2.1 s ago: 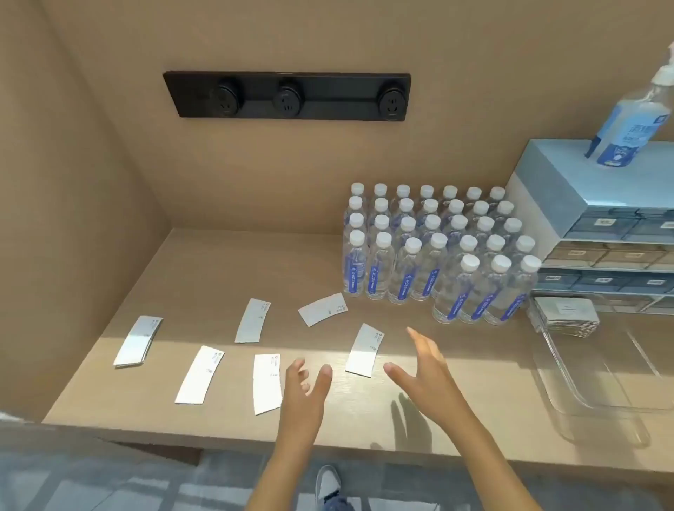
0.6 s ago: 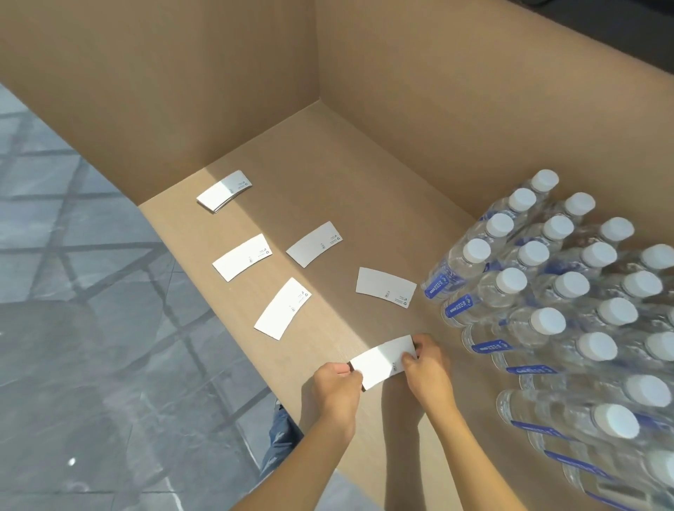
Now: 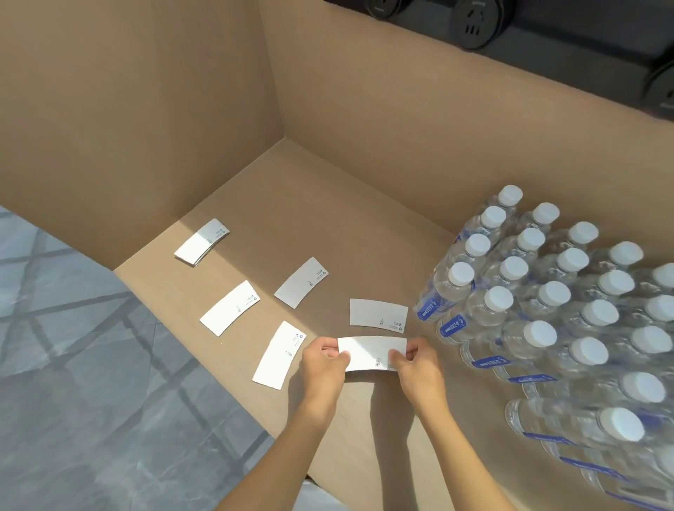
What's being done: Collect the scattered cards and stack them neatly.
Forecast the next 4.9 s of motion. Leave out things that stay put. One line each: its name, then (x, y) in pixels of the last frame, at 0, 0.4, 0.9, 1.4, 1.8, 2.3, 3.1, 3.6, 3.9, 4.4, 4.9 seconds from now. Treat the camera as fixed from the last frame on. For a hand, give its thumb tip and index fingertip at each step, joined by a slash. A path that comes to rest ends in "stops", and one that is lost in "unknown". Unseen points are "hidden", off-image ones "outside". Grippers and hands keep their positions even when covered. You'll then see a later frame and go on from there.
white card: (372, 353) (374, 330) (377, 327) (365, 332) (299, 345) (266, 365) (279, 352) (299, 311) (307, 297) (308, 293) (291, 303)
white card: (378, 314) (378, 314) (378, 314) (367, 313) (295, 328) hidden hidden hidden hidden hidden hidden
white card: (279, 354) (279, 354) (279, 354) (279, 354) (279, 354) (246, 351) hidden hidden hidden hidden hidden
left hand: (346, 352)/(343, 346) (349, 328)/(348, 323) (353, 318)/(350, 312) (341, 321)/(338, 322) (280, 355)/(279, 361) (247, 384)/(237, 396) (259, 360)/(253, 360) (278, 322)/(276, 326) (288, 307)/(280, 308) (290, 302)/(284, 305) (270, 314)/(265, 313)
right hand: (395, 352)/(404, 357) (400, 335)/(400, 334) (398, 331)/(407, 325) (385, 325)/(387, 326) (322, 329)/(319, 327) (278, 334)/(275, 323) (294, 329)/(295, 325) (316, 289)/(311, 290) (324, 274)/(322, 276) (325, 271)/(323, 271) (308, 281)/(301, 279)

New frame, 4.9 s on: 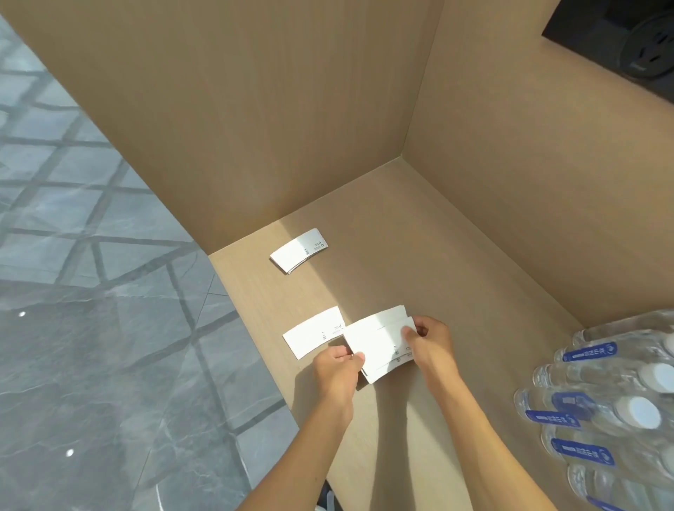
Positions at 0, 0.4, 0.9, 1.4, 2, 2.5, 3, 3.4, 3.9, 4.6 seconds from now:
white card: (384, 350) (339, 359) (310, 333) (307, 326) (320, 348) (306, 329) (296, 270) (303, 259) (389, 322) (436, 436)
white card: (314, 332) (314, 332) (303, 308) hidden hidden hidden hidden hidden hidden hidden
left hand: (362, 356)/(355, 352) (312, 369)/(306, 380) (288, 343)/(282, 346) (284, 334)/(284, 337) (294, 351)/(289, 363) (279, 332)/(271, 340) (274, 277)/(267, 284) (281, 264)/(273, 269) (366, 309)/(361, 313) (409, 407)/(415, 406)
right hand: (408, 331)/(401, 326) (366, 342)/(362, 345) (336, 312)/(337, 316) (332, 306)/(333, 310) (345, 329)/(341, 325) (328, 312)/(333, 320) (318, 259)/(321, 263) (328, 249)/(329, 254) (418, 328)/(416, 335) (451, 473)/(456, 465)

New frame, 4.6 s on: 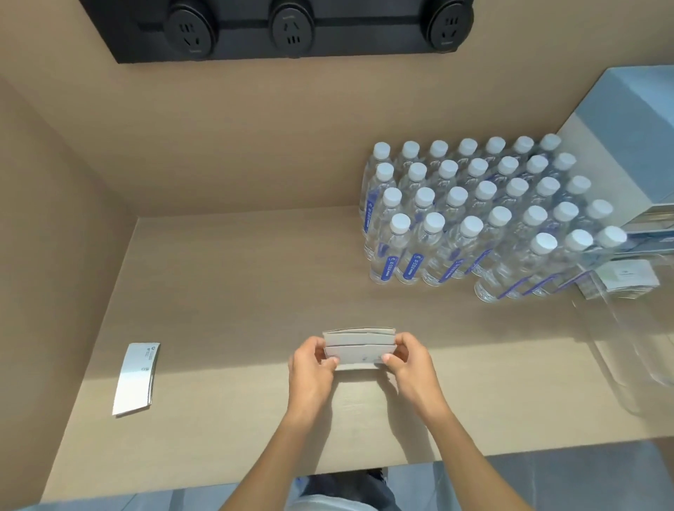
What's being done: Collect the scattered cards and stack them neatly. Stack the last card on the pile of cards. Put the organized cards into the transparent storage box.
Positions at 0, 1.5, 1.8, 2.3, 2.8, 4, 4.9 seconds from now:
white card: (360, 353) (359, 364) (358, 360) (272, 356) (135, 379) (162, 353) (401, 350)
white card: (136, 378) (136, 378) (136, 378) (136, 378) (136, 378) (180, 360) hidden
left hand: (332, 360)/(333, 355) (338, 375)/(353, 348) (333, 378)/(349, 346) (259, 380)/(247, 370) (140, 402)/(135, 410) (152, 378)/(153, 378) (384, 358)/(378, 351)
right hand: (387, 358)/(384, 351) (382, 347)/(370, 353) (381, 343)/(366, 351) (284, 339)/(284, 323) (144, 354)/(149, 344) (165, 336)/(174, 325) (416, 351)/(416, 341)

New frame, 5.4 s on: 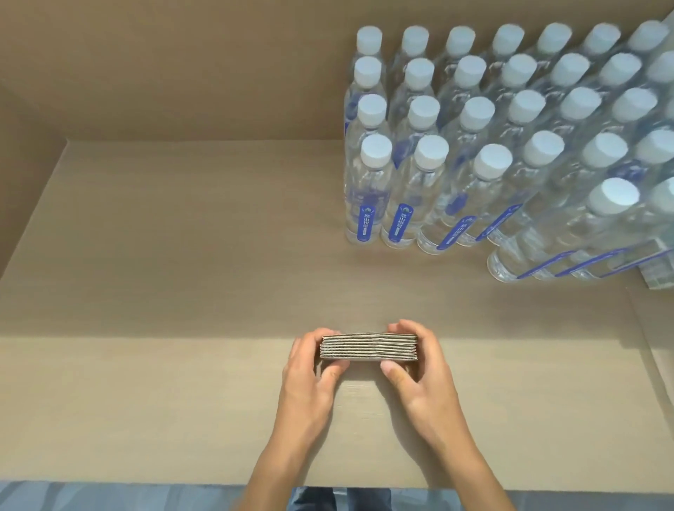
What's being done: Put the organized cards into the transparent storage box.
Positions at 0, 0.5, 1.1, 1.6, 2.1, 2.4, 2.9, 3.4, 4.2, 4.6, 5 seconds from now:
white card: (369, 349) (368, 346) (362, 341) (359, 341) (360, 334) (350, 324) (421, 343) outside outside outside outside
left hand: (343, 358)/(340, 332) (334, 328)/(351, 331) (331, 316)/(351, 325) (367, 340)/(356, 326) (351, 346)/(335, 303) (338, 335)/(335, 312) (415, 386)/(410, 349) outside outside outside outside
right hand: (383, 363)/(394, 325) (398, 326)/(383, 327) (396, 320)/(377, 331) (394, 321)/(377, 332) (369, 345)/(383, 313) (358, 329)/(355, 315) (438, 356)/(426, 344) outside outside outside outside

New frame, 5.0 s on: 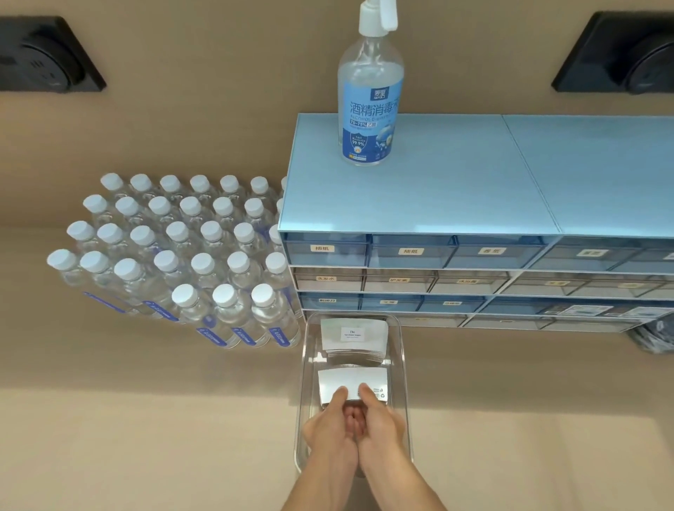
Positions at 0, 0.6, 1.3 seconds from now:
white card: (353, 384) (353, 370) (353, 370)
left hand: (351, 391)/(348, 402) (349, 376)/(345, 384) (345, 378)/(352, 397)
right hand: (354, 389)/(360, 403) (355, 372)/(354, 390) (357, 373)/(348, 391)

